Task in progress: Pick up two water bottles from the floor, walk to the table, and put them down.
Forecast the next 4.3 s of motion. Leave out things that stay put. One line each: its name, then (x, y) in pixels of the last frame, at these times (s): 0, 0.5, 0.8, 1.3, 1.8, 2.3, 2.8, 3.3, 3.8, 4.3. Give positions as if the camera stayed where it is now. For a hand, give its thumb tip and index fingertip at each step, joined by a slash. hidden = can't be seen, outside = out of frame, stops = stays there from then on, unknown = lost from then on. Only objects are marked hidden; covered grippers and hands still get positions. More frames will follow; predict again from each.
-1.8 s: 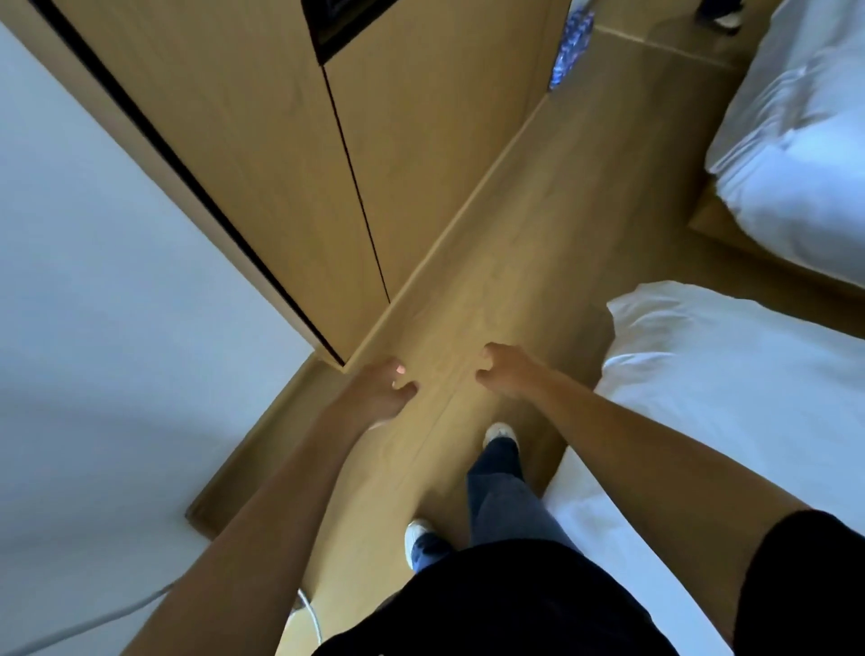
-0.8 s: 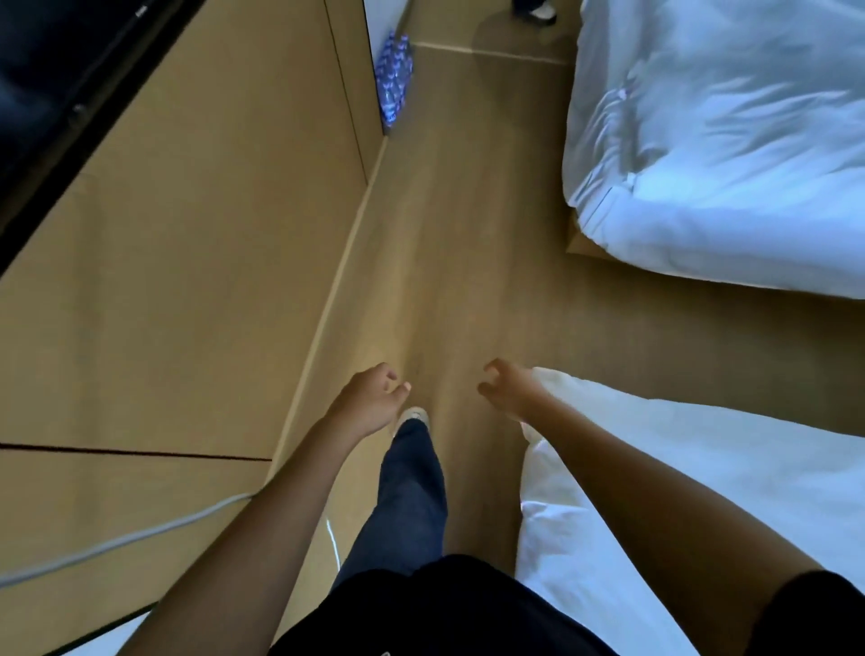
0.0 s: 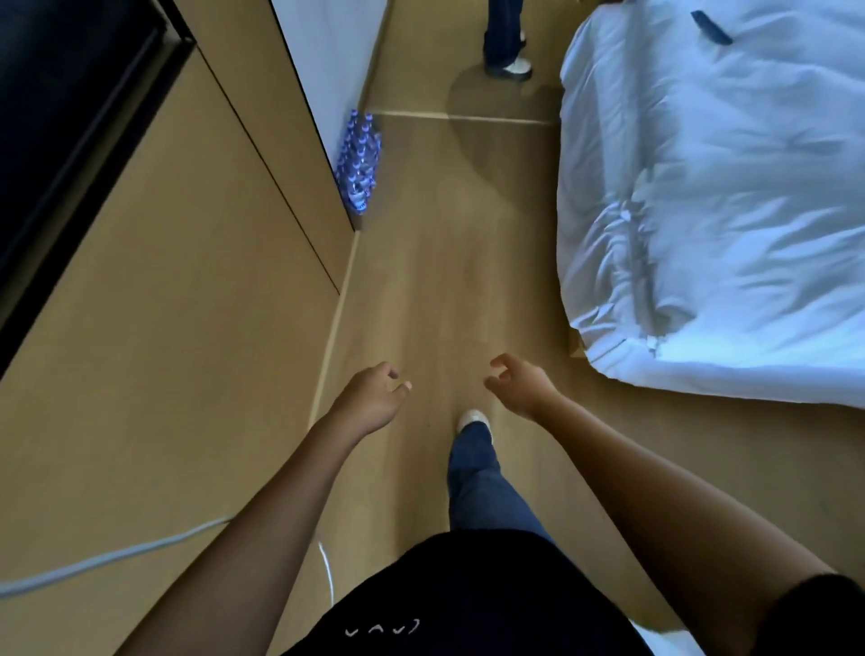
left hand: (407, 381)/(396, 376) (439, 192)/(429, 198) (433, 120)/(425, 128) (428, 18)/(420, 28) outside outside (373, 3)/(366, 17) (378, 64)/(371, 72) (373, 125)/(361, 127) (372, 132)/(362, 134)
right hand: (485, 377)/(493, 363) (513, 188)/(516, 188) (492, 111)/(495, 114) outside/(472, 8) outside outside outside (384, 51)/(380, 56) (380, 121)/(369, 119) (376, 130)/(364, 129)

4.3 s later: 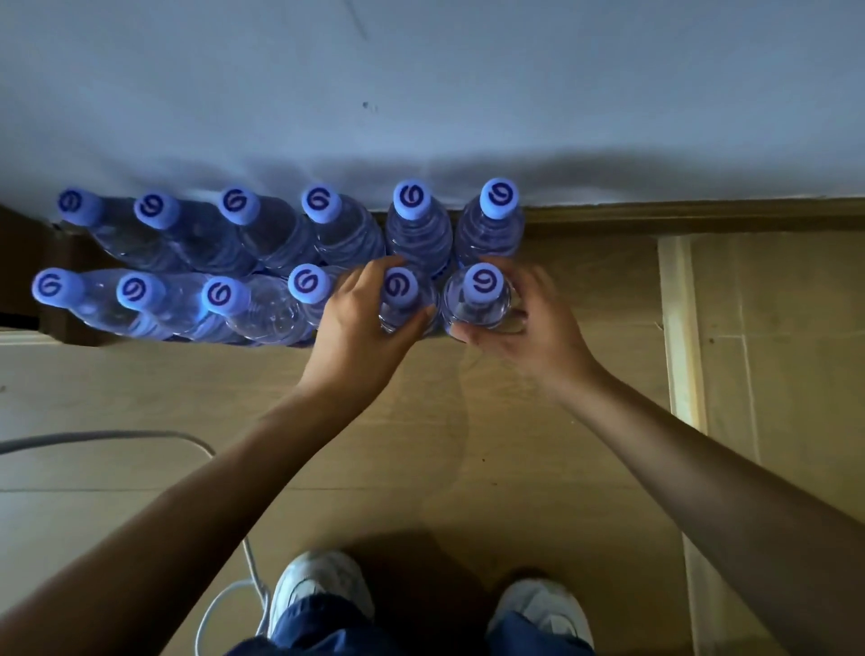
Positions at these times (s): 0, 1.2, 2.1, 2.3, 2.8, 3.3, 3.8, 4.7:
clear water bottle with blue cap: (404, 298) (388, 354) hidden hidden hidden hidden hidden hidden
clear water bottle with blue cap: (478, 296) (525, 332) hidden hidden hidden hidden hidden hidden
left hand: (430, 309)/(407, 266) (424, 317)/(401, 284) unknown
right hand: (450, 327)/(477, 261) (485, 365)/(512, 261) unknown

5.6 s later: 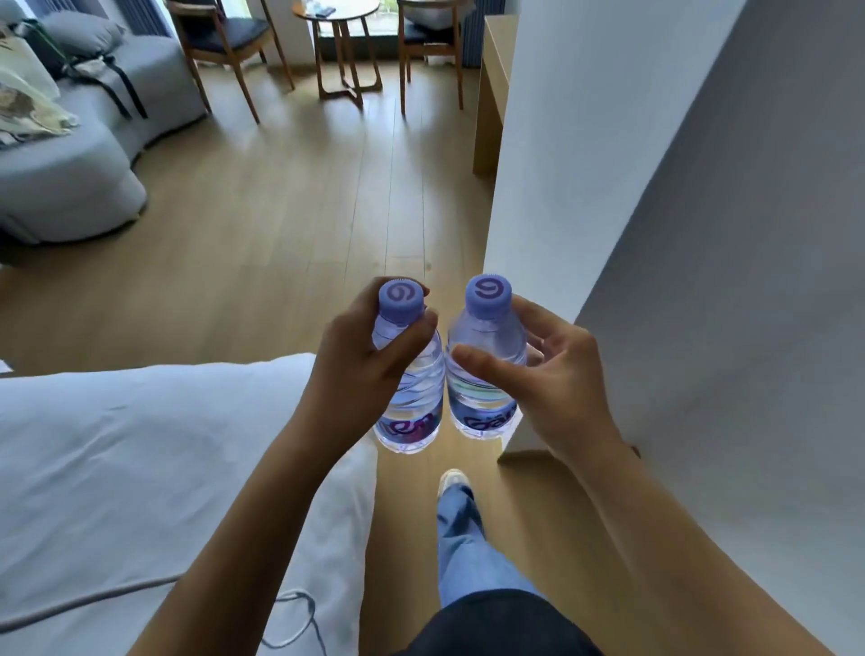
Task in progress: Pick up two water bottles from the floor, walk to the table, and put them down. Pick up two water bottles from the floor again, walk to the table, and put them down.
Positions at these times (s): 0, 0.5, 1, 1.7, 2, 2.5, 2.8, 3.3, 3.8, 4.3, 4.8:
clear water bottle with blue cap: (407, 372) (397, 198) (390, 98) (433, 43) (454, 37) (490, 28) (522, 40) (548, 52) (551, 61) (553, 62) (560, 55)
clear water bottle with blue cap: (485, 361) (444, 118) (412, 18) outside outside outside outside (571, 8) (570, 18) stops
left hand: (426, 318)/(417, 300) (406, 76)/(405, 73) outside outside outside outside outside outside outside outside outside
right hand: (460, 351)/(477, 296) (426, 81)/(438, 67) outside outside outside outside outside outside (567, 0)/outside (566, 1)/outside outside/(567, 1)

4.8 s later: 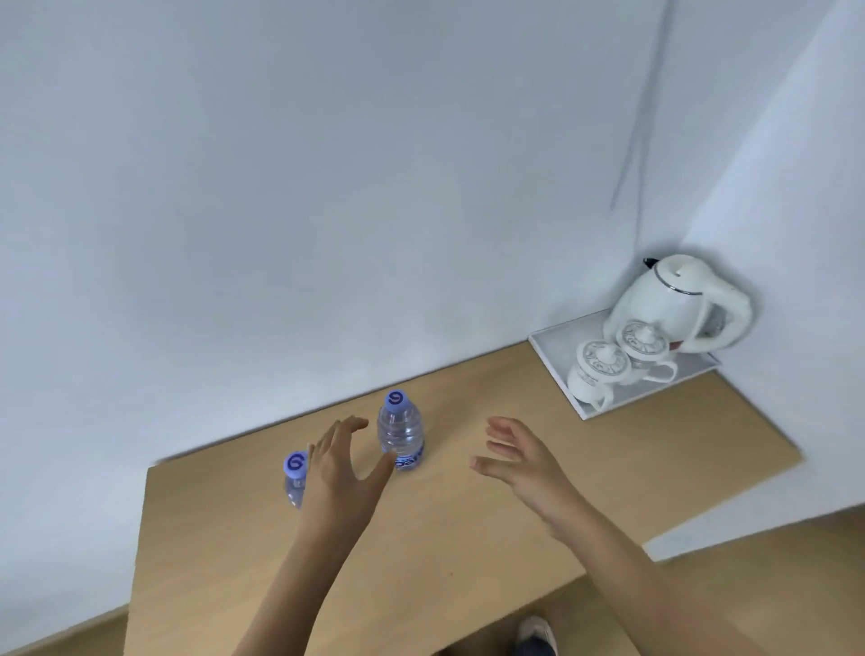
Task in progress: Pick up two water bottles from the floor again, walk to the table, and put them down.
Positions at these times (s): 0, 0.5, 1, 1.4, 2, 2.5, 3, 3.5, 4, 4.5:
left hand: (389, 453)/(366, 422) (779, 561)/(757, 511) outside outside outside outside outside outside outside outside
right hand: (468, 461)/(483, 420) (859, 584)/outside outside outside outside outside outside outside outside outside

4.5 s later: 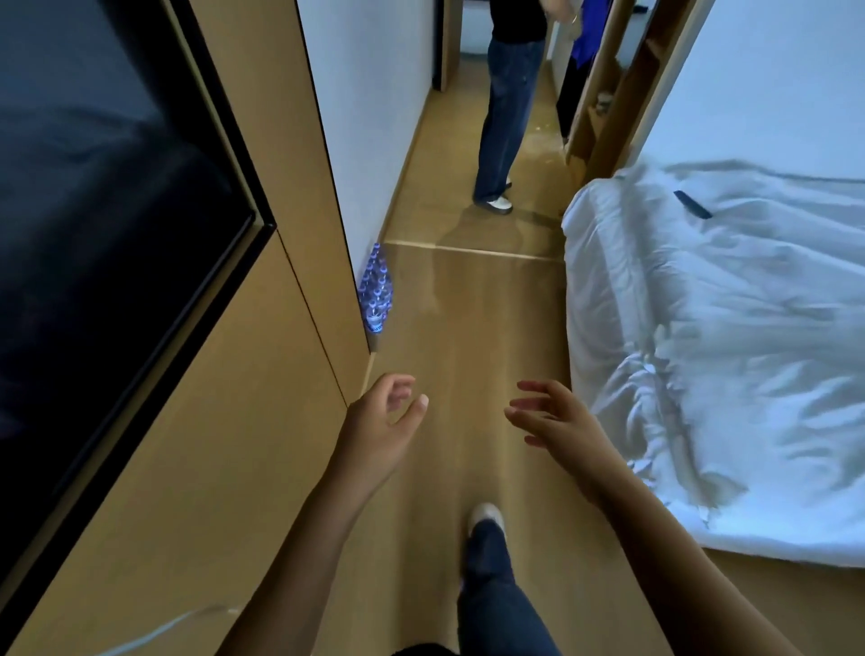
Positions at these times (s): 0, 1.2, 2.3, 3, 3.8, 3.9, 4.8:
clear water bottle with blue cap: hidden hidden (383, 260) (383, 260) (384, 284) (385, 282) (395, 224)
clear water bottle with blue cap: hidden hidden (387, 250) (387, 250) (385, 281) (386, 281) (397, 227)
left hand: (426, 397)/(420, 381) (390, 125)/(388, 120) (386, 185)/(382, 187) (400, 253)/(394, 257) (387, 282)/(378, 282) (388, 281)/(380, 279) (387, 222)/(383, 221)
right hand: (504, 407)/(513, 383) (416, 116)/(416, 114) (392, 166)/(387, 168) (402, 243)/(395, 242) (392, 284)/(381, 278) (392, 284)/(382, 277) (400, 225)/(388, 225)

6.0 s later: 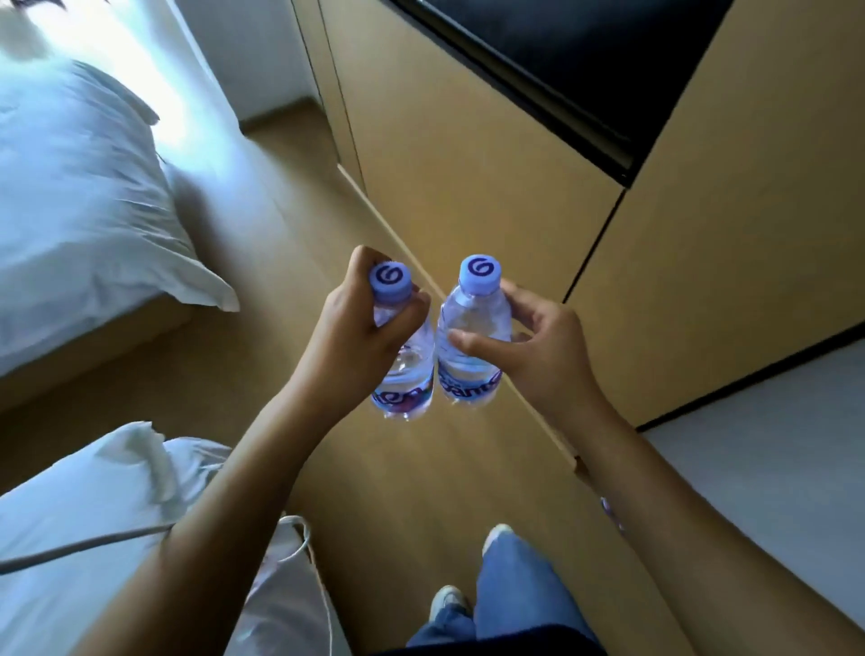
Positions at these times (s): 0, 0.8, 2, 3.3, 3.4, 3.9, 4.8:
clear water bottle with blue cap: (401, 346) (190, 59) outside outside outside outside outside
clear water bottle with blue cap: (473, 334) (240, 60) outside outside outside outside outside
left hand: (419, 295)/(393, 287) (189, 27)/(172, 28) outside outside outside outside outside
right hand: (453, 337)/(469, 292) (211, 36)/(217, 18) outside outside outside outside outside

